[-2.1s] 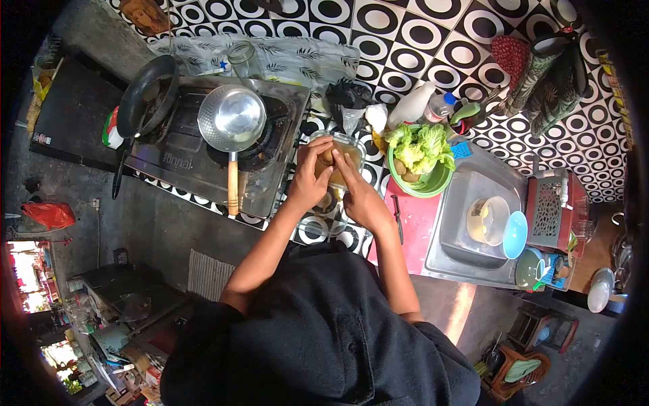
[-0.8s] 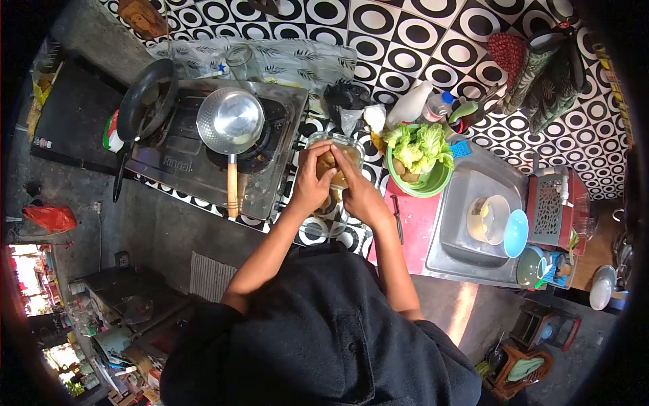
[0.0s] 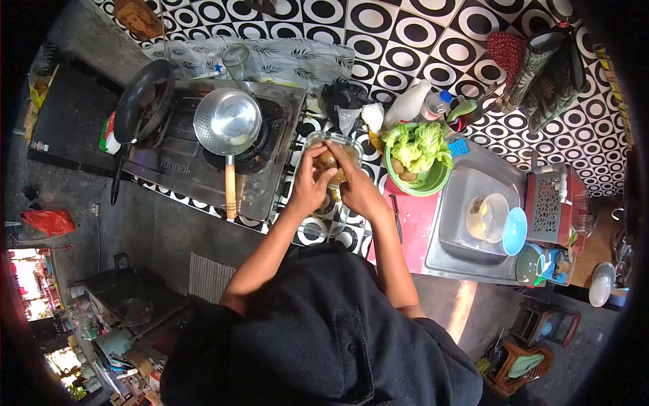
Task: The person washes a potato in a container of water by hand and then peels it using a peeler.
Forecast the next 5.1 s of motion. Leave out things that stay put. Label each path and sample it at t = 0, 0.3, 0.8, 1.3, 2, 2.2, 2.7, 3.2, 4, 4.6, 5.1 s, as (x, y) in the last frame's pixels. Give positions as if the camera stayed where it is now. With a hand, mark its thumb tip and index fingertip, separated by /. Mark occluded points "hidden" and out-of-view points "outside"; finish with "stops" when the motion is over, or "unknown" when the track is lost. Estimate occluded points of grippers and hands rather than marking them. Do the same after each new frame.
small yellow-brown potato: (326, 160) (319, 159) (318, 159) (301, 165) (307, 166) (308, 163) (317, 163) (319, 165) (320, 168) stops
left hand: (335, 170)/(327, 148) (331, 167)/(322, 147) (324, 172)/(313, 147) (306, 177)/(296, 153) (311, 176)/(302, 157) (312, 166)/(306, 152) (322, 166)/(319, 149) (321, 166)/(321, 154) (313, 163)/(318, 157) (326, 176)/(318, 156) (325, 177)/(324, 156)
right hand: (345, 191)/(333, 142) (344, 196)/(331, 148) (345, 162)/(337, 149) (337, 155)/(331, 150) (331, 141)/(322, 142) (321, 165)/(311, 149) (331, 178)/(321, 148) (327, 178)/(326, 149) (332, 167)/(333, 164) (333, 165)/(333, 160) (333, 161)/(334, 160)

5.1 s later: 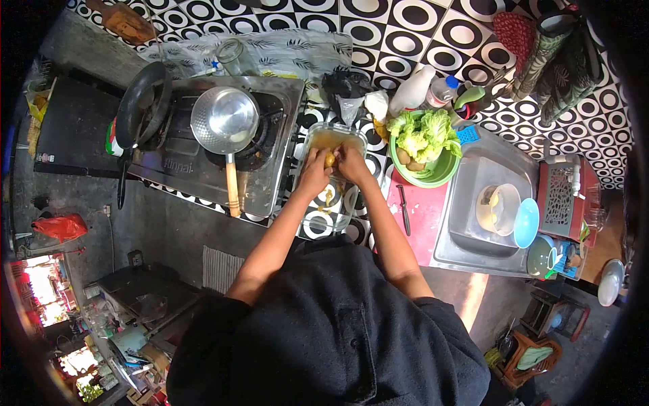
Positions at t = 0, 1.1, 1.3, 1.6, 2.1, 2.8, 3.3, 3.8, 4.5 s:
right hand: (336, 152)/(337, 151) (336, 150)/(341, 147) (336, 150)/(341, 147) (335, 154)/(341, 147) (338, 153)/(339, 147) (342, 167)/(341, 159) (340, 175)/(339, 163) stops

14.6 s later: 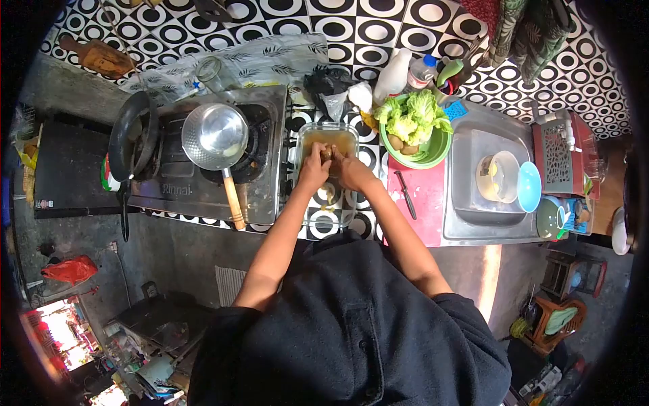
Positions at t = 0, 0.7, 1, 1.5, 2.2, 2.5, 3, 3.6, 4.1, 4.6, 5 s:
right hand: (341, 175)/(335, 145) (343, 175)/(339, 147) (342, 170)/(338, 142) (348, 179)/(342, 152) (347, 183)/(341, 157) (346, 179)/(342, 161) (341, 180)/(340, 161) (342, 167)/(349, 161) (345, 153)/(345, 144) (331, 167)/(330, 142) (327, 167)/(327, 140)

